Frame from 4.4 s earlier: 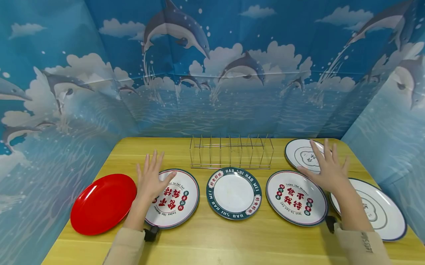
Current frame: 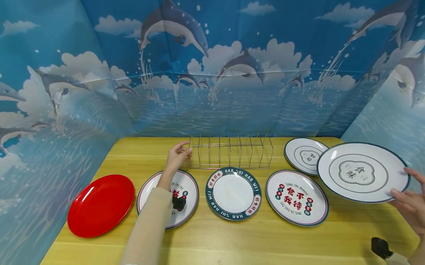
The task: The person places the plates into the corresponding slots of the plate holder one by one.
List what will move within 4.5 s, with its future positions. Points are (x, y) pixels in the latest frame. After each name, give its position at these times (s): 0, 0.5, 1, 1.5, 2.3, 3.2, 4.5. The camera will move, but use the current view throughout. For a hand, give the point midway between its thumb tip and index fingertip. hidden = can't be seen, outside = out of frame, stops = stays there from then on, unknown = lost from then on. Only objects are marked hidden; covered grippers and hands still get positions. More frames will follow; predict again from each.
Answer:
white plate with black flower emblem: (363, 172) (303, 143) (252, 130) (223, 129) (206, 133) (206, 141) (206, 142)
right hand: (405, 181) (336, 141) (277, 124) (240, 121) (209, 128) (208, 137) (325, 123)

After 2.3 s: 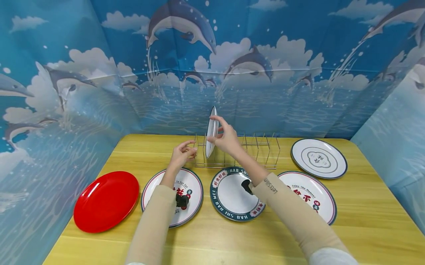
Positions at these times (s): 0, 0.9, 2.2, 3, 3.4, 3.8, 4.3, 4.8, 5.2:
white plate with black flower emblem: (212, 132) (211, 140) stops
right hand: (215, 127) (213, 136) (335, 124) (367, 156) unknown

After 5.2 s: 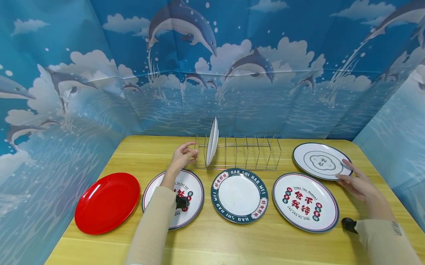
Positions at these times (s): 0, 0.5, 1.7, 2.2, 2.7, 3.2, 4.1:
white plate with black flower emblem: (323, 161) (325, 157) (289, 127) (257, 128) (239, 131) (230, 131) (223, 140)
right hand: (345, 166) (355, 160) (320, 125) (282, 125) (258, 125) (244, 126) (230, 137)

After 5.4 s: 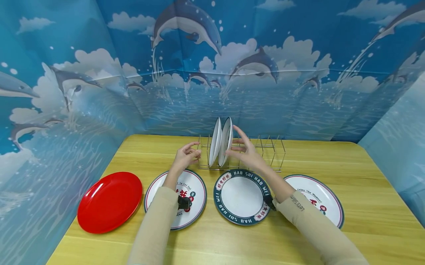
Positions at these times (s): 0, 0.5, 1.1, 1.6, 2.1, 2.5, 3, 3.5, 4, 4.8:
right hand: (238, 138) (291, 127) (341, 151) (358, 176) (360, 187) (353, 189) (345, 197) (342, 203) (339, 204) (348, 195)

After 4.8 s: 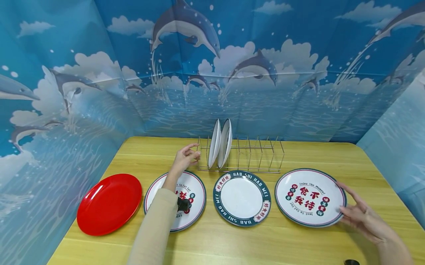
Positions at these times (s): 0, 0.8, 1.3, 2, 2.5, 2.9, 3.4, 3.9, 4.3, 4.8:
white plate with red characters: (311, 197) (315, 166) (319, 143) (271, 133) (253, 134) (246, 134) (240, 137) (237, 140) stops

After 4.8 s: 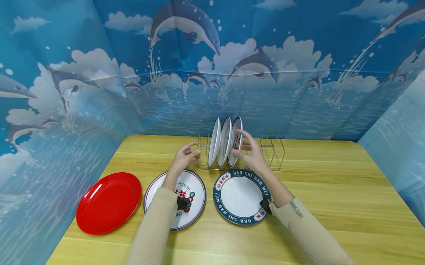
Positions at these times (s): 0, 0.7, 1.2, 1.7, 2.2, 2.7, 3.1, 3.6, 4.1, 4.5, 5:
plate with teal lettered rim: (242, 197) (242, 197) (242, 197) (242, 197) (242, 197) (242, 197) (242, 197) (245, 197) (249, 195) (257, 193) (272, 185)
right hand: (242, 140) (267, 144) (276, 166) (272, 177) (268, 184) (265, 190) (265, 191) (269, 189) (277, 185) (285, 183) (305, 176)

